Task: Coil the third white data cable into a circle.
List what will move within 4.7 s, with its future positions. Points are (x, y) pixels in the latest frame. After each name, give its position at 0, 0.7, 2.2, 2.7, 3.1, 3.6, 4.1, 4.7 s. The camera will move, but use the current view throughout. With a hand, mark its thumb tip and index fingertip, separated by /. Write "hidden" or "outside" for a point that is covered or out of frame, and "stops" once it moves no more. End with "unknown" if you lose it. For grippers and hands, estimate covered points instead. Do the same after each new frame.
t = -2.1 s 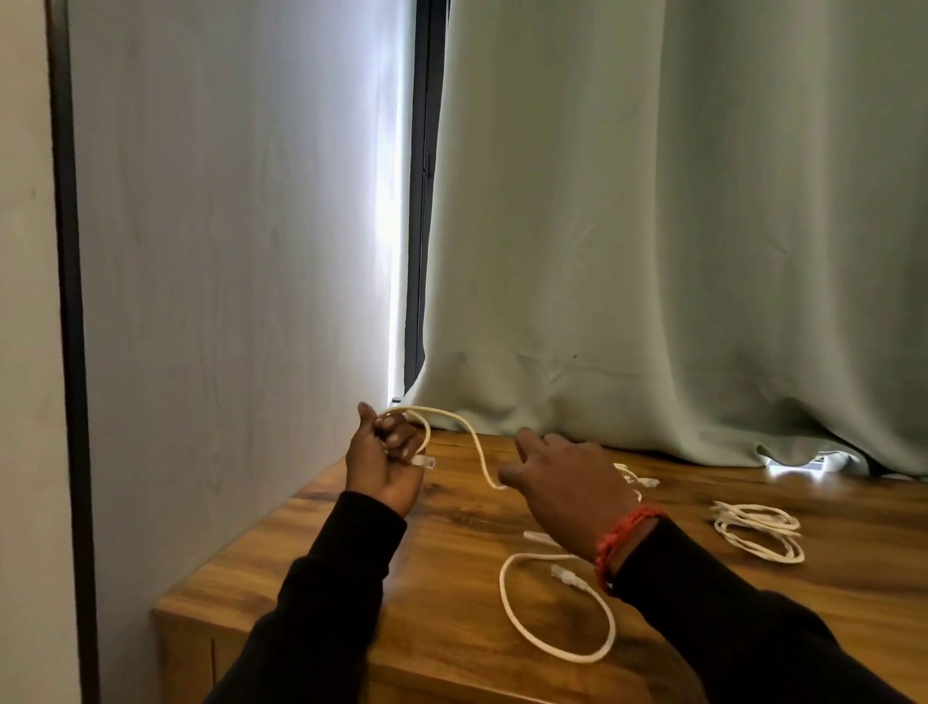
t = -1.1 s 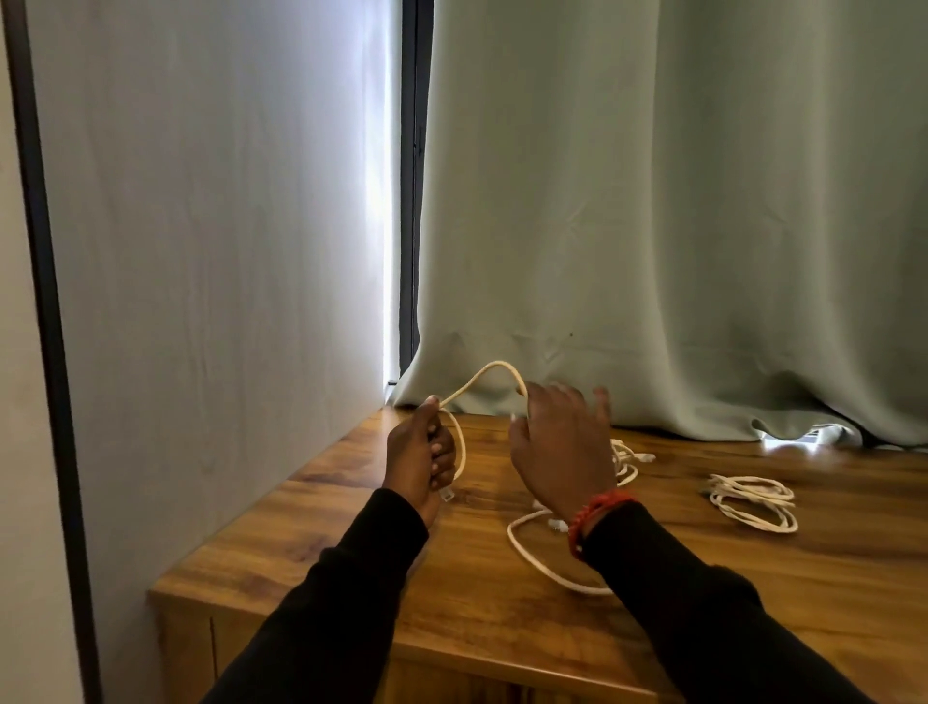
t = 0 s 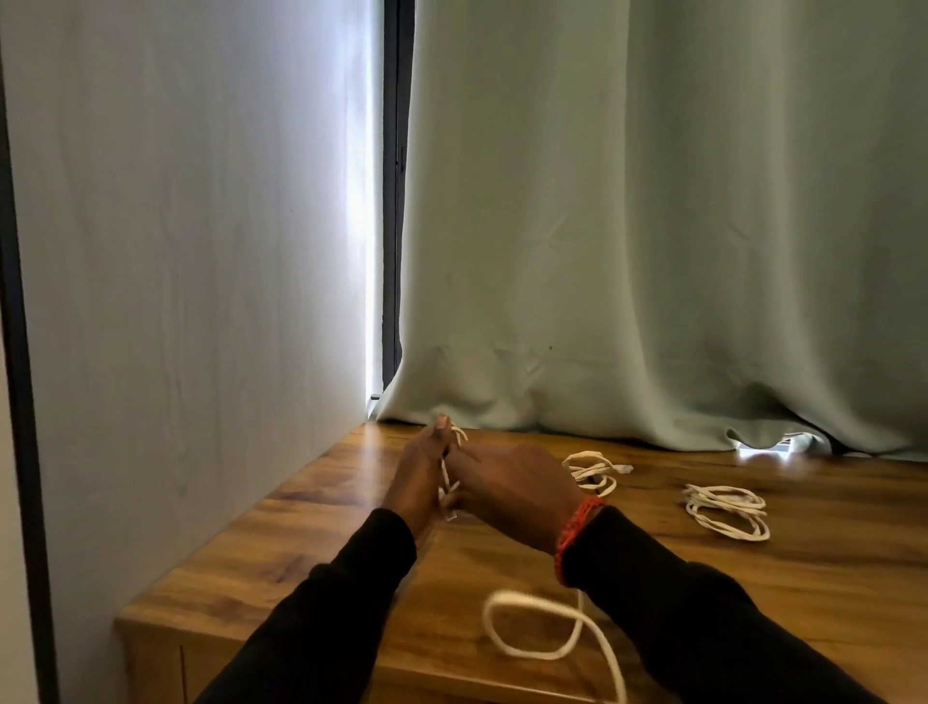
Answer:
white data cable: (450, 479) (467, 488) (500, 480) (503, 498) (470, 516) (466, 541) (518, 560) (473, 478)
left hand: (444, 416)/(466, 443) (453, 410)/(496, 491) (471, 418)/(462, 453) (472, 433)/(465, 472) (424, 421)/(428, 455) (437, 414)/(462, 433) (495, 438)/(494, 495) (449, 426)/(435, 465)
right hand: (449, 509)/(449, 467) (473, 464)/(481, 447) (558, 405)/(545, 386) (560, 456)/(558, 447) (515, 499)/(510, 498) unknown

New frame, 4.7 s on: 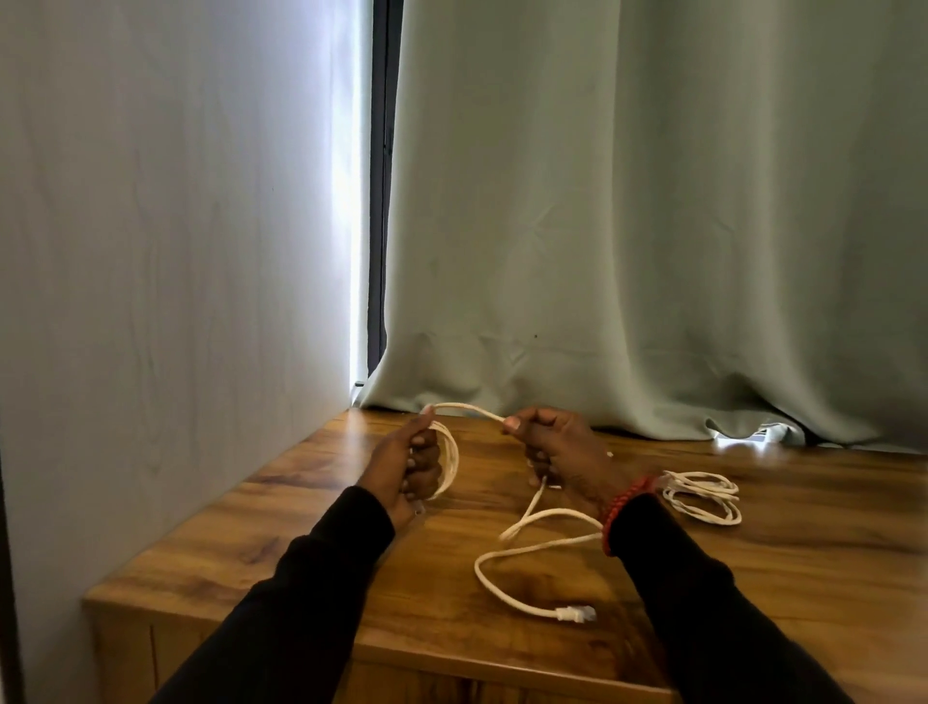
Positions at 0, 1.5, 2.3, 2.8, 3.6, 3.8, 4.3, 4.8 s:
white data cable: (452, 462) (465, 468) (418, 450) (395, 437) (459, 457) (463, 468) (439, 450) (405, 439)
left hand: (430, 410)/(414, 448) (465, 428)/(475, 474) (395, 395)/(390, 433) (349, 395)/(360, 433) (449, 407)/(458, 458) (457, 409)/(463, 467) (416, 400)/(406, 442) (375, 397)/(370, 436)
right hand: (506, 423)/(503, 436) (451, 466)/(460, 441) (528, 442)/(527, 444) (510, 429)/(514, 432) (453, 461)/(472, 452) (464, 451)/(477, 455) (532, 407)/(520, 410) (482, 490)/(473, 465)

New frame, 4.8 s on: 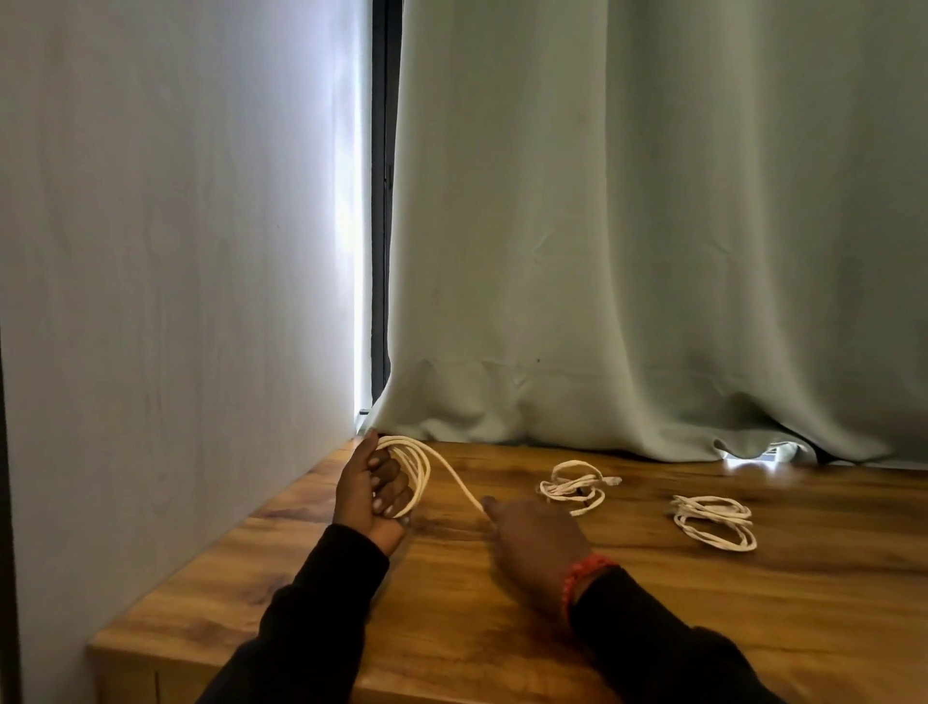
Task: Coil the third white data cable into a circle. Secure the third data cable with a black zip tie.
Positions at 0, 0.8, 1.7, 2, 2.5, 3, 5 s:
white data cable: (410, 470) (439, 468) (476, 525) (490, 535) (476, 509) (486, 483) (586, 496)
left hand: (380, 428)/(375, 469) (413, 426)/(422, 465) (476, 448)/(480, 511) (503, 464)/(486, 502) (467, 432)/(467, 482) (481, 448)/(492, 453) (574, 449)/(575, 463)
right hand: (490, 520)/(480, 495) (423, 540)/(430, 539) (494, 451)/(479, 455) (494, 437)/(493, 477) (478, 445)/(459, 460) (500, 447)/(482, 443) (899, 535)/(883, 523)

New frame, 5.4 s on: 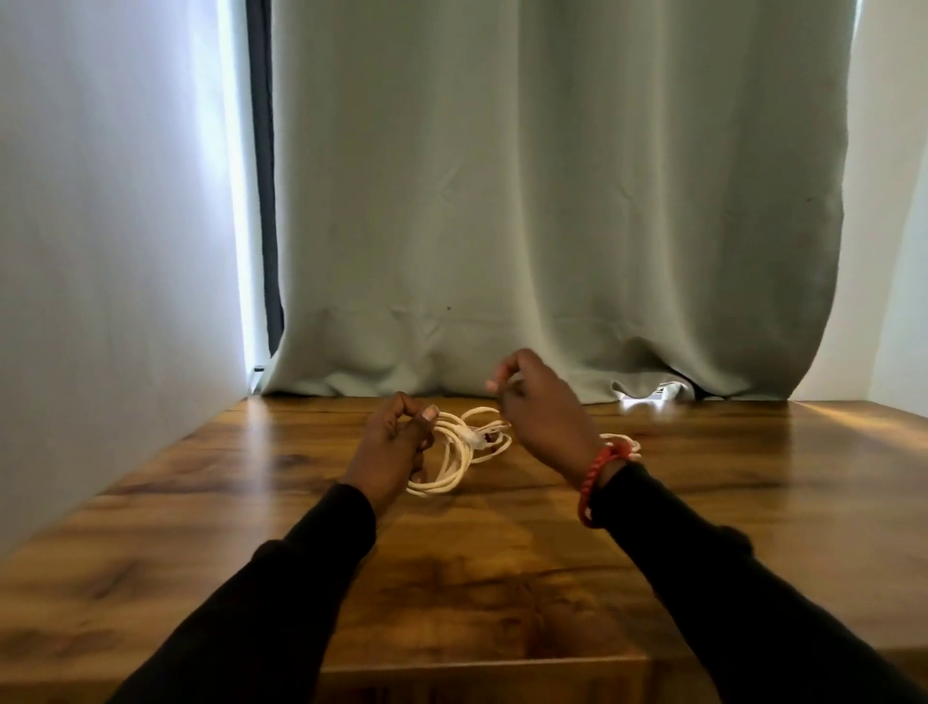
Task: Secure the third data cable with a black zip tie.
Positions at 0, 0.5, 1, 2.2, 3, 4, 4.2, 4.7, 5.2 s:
white data cable: (442, 454) (432, 477) (438, 477) (427, 473) (440, 456) (453, 486) (443, 481) (433, 483) (453, 485)
black zip tie: (508, 386) (432, 436) (437, 432) hidden (451, 456) (431, 431) (424, 430) (446, 437) (460, 424)
left hand: (431, 410)/(426, 426) (410, 429)/(413, 434) (419, 432)/(421, 437) (432, 420)/(433, 425) (434, 420)/(444, 413) (448, 444)/(448, 436) (445, 443)/(438, 431) (435, 444)/(427, 439) (450, 446)/(445, 438)
right hand: (495, 384)/(493, 385) (436, 419)/(422, 394) (435, 425)/(433, 409) (434, 424)/(440, 428) (447, 412)/(435, 405) (441, 434)/(445, 437) (440, 428)/(439, 430) (443, 409)/(424, 393) (459, 427)/(448, 431)

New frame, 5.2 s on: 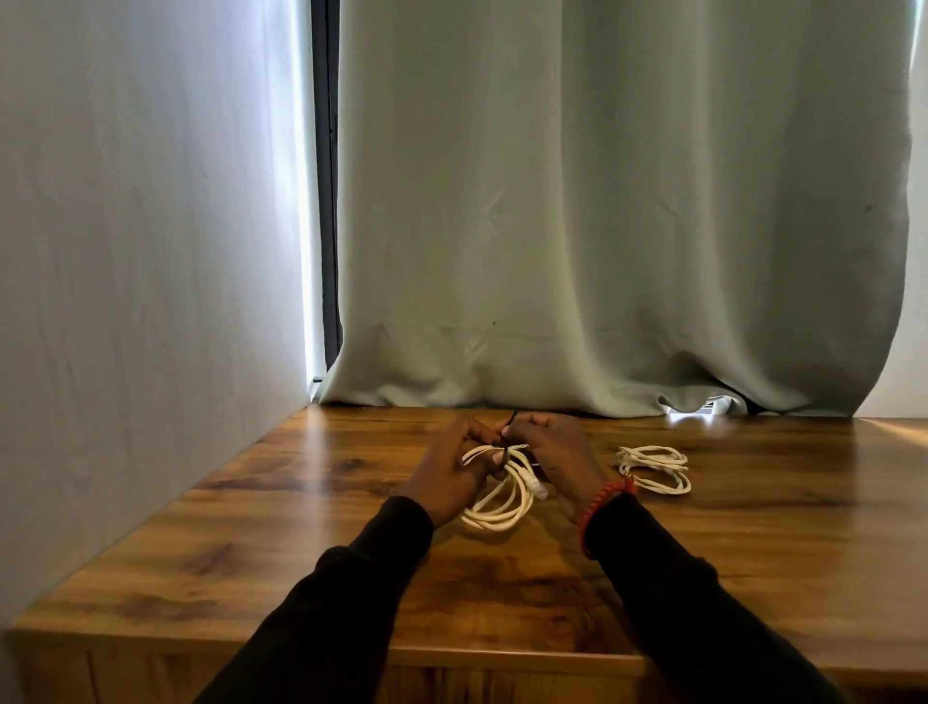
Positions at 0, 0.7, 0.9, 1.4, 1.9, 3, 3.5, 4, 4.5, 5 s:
white data cable: (502, 489) (506, 488) (501, 483) (492, 476) (480, 463) stops
black zip tie: (508, 433) (509, 448) (504, 445) (497, 441) (484, 428) (486, 420) (479, 419) (488, 420) stops
left hand: (499, 453)/(493, 445) (501, 446)/(508, 444) (495, 441)/(501, 443) (488, 433)/(491, 436) (473, 420)/(478, 426) (476, 421)/(473, 409) (470, 423)/(476, 414) (478, 425)/(478, 413) stops
right hand: (507, 435)/(496, 438) (495, 446)/(489, 456) (504, 443)/(491, 455) (497, 461)/(497, 429) (473, 437)/(480, 415) (483, 421)/(489, 416) (470, 445)/(475, 425) (493, 419)/(501, 398) (497, 416)/(492, 411) (495, 420)/(492, 415)

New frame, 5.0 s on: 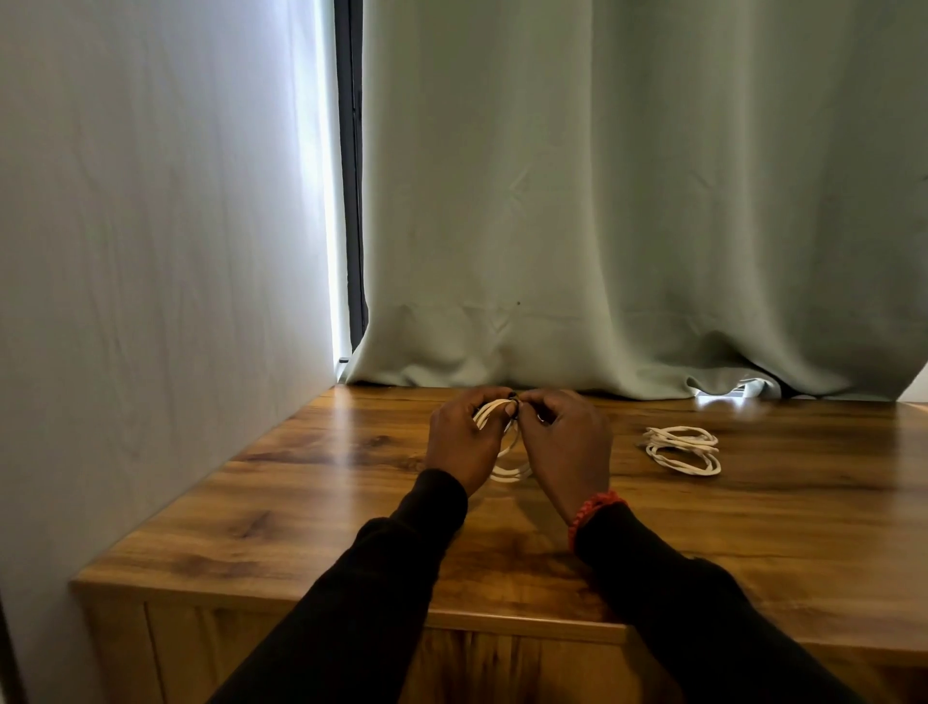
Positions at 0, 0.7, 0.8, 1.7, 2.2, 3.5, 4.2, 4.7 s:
white data cable: (503, 440) (506, 443) (507, 445) (527, 460) (529, 457) (507, 442) (490, 441) (462, 426)
black zip tie: (515, 402) (515, 406) (517, 410) (534, 420) (537, 418) (497, 391) (479, 405) (469, 401)
left hand: (505, 405)/(509, 394) (513, 409)/(513, 402) (514, 409)/(511, 403) (522, 424)/(532, 416) (524, 424)/(535, 409) (499, 405)/(499, 413) (481, 403)/(487, 408) (447, 414)/(442, 405)
right hand: (522, 398)/(518, 392) (527, 404)/(518, 390) (525, 401)/(526, 387) (541, 403)/(536, 404) (542, 393)/(532, 397) (569, 372)/(565, 369) (509, 428)/(491, 407) (483, 417)/(474, 411)

